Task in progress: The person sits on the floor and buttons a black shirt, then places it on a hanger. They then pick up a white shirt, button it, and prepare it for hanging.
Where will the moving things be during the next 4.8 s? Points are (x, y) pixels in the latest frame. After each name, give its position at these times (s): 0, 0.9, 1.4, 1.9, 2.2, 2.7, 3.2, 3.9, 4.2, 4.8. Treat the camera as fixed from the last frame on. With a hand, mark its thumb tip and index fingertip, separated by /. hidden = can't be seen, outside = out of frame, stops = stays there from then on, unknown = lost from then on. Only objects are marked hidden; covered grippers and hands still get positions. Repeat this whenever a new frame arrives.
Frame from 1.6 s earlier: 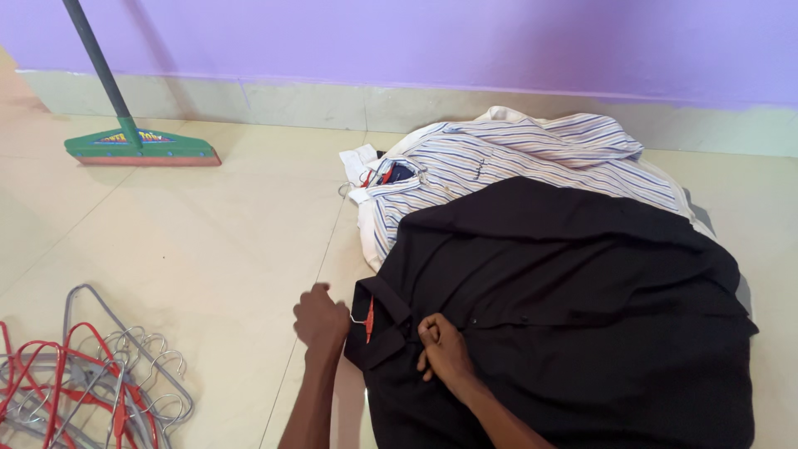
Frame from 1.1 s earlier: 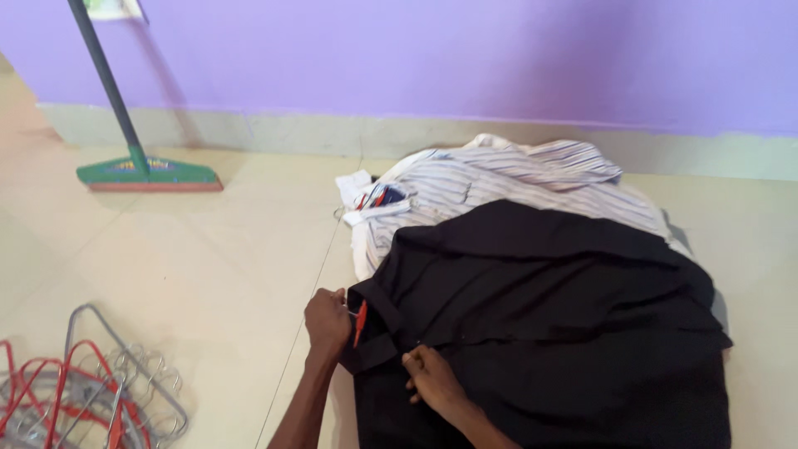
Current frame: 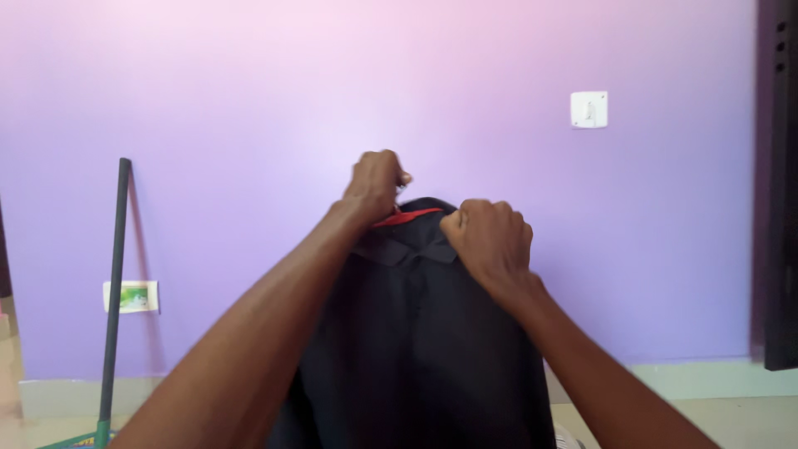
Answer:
black button-up shirt: (424, 349) (441, 351) (418, 351) (440, 349) (446, 341) (496, 321) (496, 312) (486, 316) (477, 323) (459, 322)
red hanger with metal hook: (401, 217) (402, 194) (416, 194) (428, 215) (433, 211) (503, 153) (503, 161) (489, 171) (466, 181) (457, 176)
left hand: (403, 179)/(398, 181) (401, 145)/(407, 162) (418, 150)/(426, 157) (446, 177)/(440, 172) (456, 171)/(446, 156) (376, 196)/(356, 190) (391, 212)/(371, 203) (419, 177)/(406, 180) (456, 194)/(450, 178) (450, 187)/(436, 174)
right hand: (458, 215)/(469, 231) (547, 258)/(576, 270) (536, 213)/(531, 207) (445, 208)/(436, 204) (433, 200)/(433, 198) (503, 141)/(504, 138) (505, 146)/(512, 147) (491, 157)/(493, 154) (462, 169)/(463, 164) (496, 181)/(499, 172)

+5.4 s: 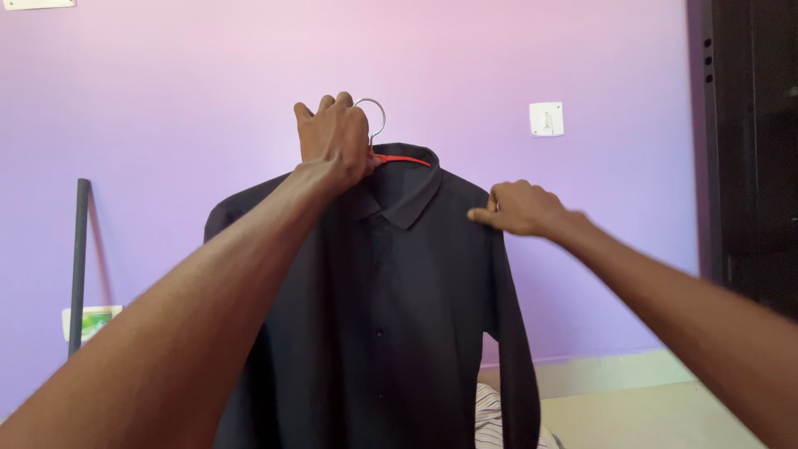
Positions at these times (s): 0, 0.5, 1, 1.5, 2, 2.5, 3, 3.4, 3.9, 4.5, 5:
black button-up shirt: (380, 324) (385, 316) (392, 307) (391, 290) (390, 285) (405, 280) (420, 294) (431, 288) (454, 314) (453, 305) (484, 305)
red hanger with metal hook: (382, 158) (371, 152) (350, 160) (378, 139) (409, 123) (396, 110) (409, 144) (424, 147) (454, 180) (489, 179) (515, 177)
left hand: (372, 166)/(361, 157) (357, 155)/(344, 145) (339, 169)/(338, 153) (368, 148)/(360, 134) (401, 126)/(381, 116) (389, 115)/(376, 106) (403, 143)/(394, 137) (360, 211)/(340, 176) (293, 282)/(302, 268) (310, 237)/(278, 249) (341, 265)/(327, 273)
right hand: (476, 219)/(504, 217) (490, 219)/(514, 238) (517, 168)/(509, 167) (534, 177)/(527, 183) (466, 221)/(460, 175) (443, 377)/(434, 377) (417, 151)/(425, 144) (438, 151)/(446, 140) (472, 182)/(473, 168) (507, 185)/(512, 169) (527, 184)/(525, 182)

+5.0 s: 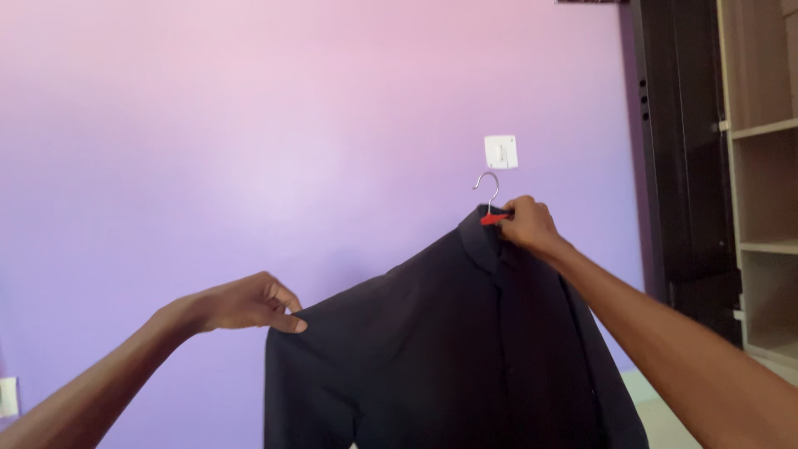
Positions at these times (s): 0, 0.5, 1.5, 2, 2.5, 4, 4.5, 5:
black button-up shirt: (461, 355) (512, 394) outside outside stops
red hanger with metal hook: (491, 218) (570, 209) outside outside stops
left hand: (304, 329)/(287, 338) (416, 337)/(401, 353) outside unknown
right hand: (505, 228)/(502, 224) (557, 213)/(552, 220) outside outside outside outside outside/(419, 438) outside

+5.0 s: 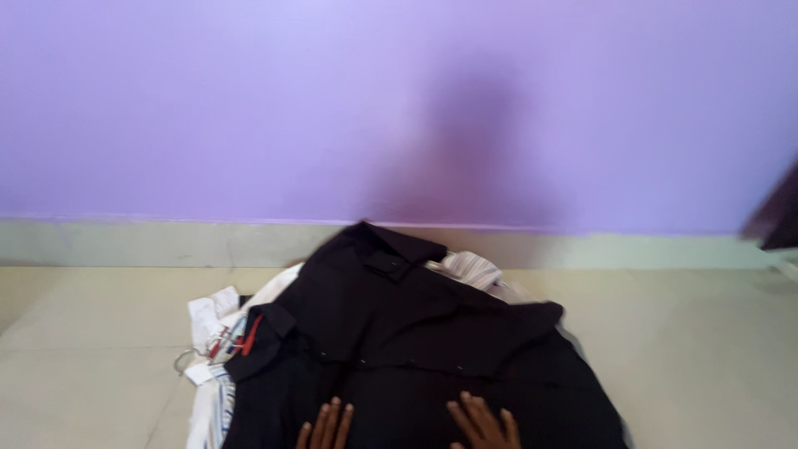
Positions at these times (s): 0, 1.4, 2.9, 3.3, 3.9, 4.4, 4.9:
left hand: (367, 432)/(351, 393) outside/(432, 409) outside outside outside outside outside
right hand: (451, 430)/(455, 394) outside outside outside outside unknown

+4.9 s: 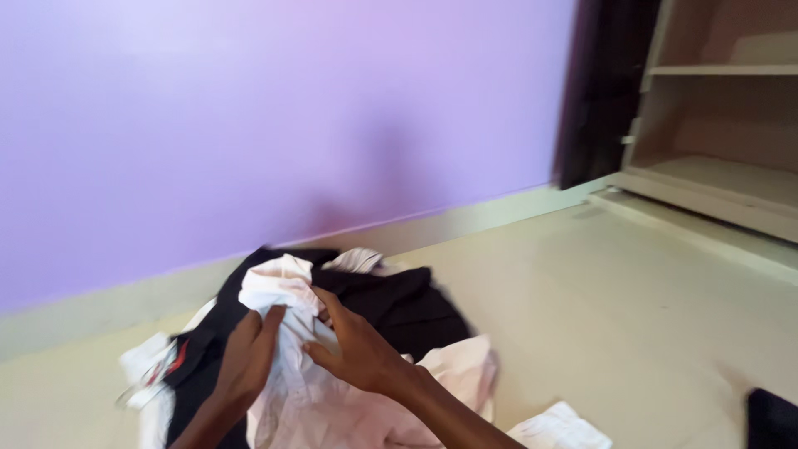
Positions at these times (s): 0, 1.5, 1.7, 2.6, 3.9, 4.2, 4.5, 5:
white band-collar shirt: (349, 393) (381, 423) (379, 420) (377, 423) (330, 334) (287, 240) (285, 239) (279, 210)
left hand: (279, 307)/(272, 327) outside (263, 446)/outside outside/(251, 447) (195, 274)/(173, 273) outside/(54, 9) outside outside
right hand: (305, 349)/(316, 285) (398, 391)/(390, 394) (395, 386)/(399, 372) (401, 350)/(398, 356) (430, 169)/(435, 181) (446, 39)/(450, 83) (458, 6)/(443, 33) (462, 31)/(444, 29)

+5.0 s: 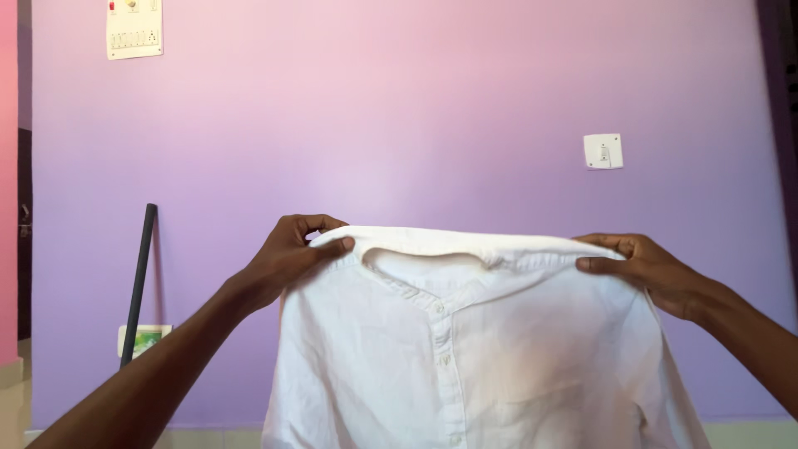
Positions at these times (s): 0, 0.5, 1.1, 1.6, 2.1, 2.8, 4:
white band-collar shirt: (461, 355) (477, 367) (465, 353) (458, 372) (458, 381) (451, 386) (467, 366)
left hand: (354, 237)/(353, 244) (345, 307)/(339, 292) (299, 216)/(294, 252) (333, 236)/(305, 264) (320, 220)/(311, 254) (310, 252)/(299, 273) (338, 223)/(318, 229)
right hand: (576, 260)/(568, 254) (582, 224)/(585, 230) (589, 225)/(592, 255) (594, 238)/(622, 258) (611, 257)/(606, 268) (583, 257)/(594, 274) (612, 233)/(617, 236)

